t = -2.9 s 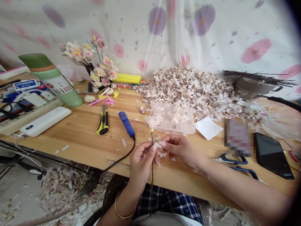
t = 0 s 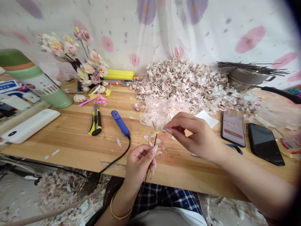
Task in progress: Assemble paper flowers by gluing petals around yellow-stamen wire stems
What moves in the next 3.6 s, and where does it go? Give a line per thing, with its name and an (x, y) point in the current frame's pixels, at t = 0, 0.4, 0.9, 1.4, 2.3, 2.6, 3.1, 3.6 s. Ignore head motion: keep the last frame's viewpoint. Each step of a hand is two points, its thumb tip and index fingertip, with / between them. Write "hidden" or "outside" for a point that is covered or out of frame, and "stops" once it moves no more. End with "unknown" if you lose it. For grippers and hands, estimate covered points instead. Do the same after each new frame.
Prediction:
paper flower on wire stem: (157, 133) (158, 134) (159, 134) (157, 134) (162, 147) stops
left hand: (157, 147)/(157, 153) (158, 147)/(156, 155) (161, 149)/(157, 157) (155, 149)/(153, 157) (161, 166)/(154, 165) stops
right hand: (171, 130)/(165, 130) (169, 131)/(167, 130) (166, 132)/(166, 130) (172, 133)/(165, 134) (184, 120)/(171, 143) (181, 117)/(160, 134) (189, 115)/(164, 122) (192, 114)/(168, 114)

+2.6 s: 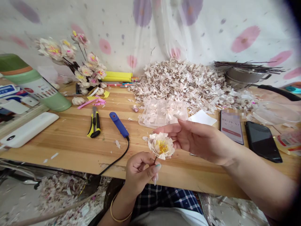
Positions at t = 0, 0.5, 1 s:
right hand: (177, 118)/(157, 135) (185, 115)/(161, 123) (187, 115)/(165, 115)

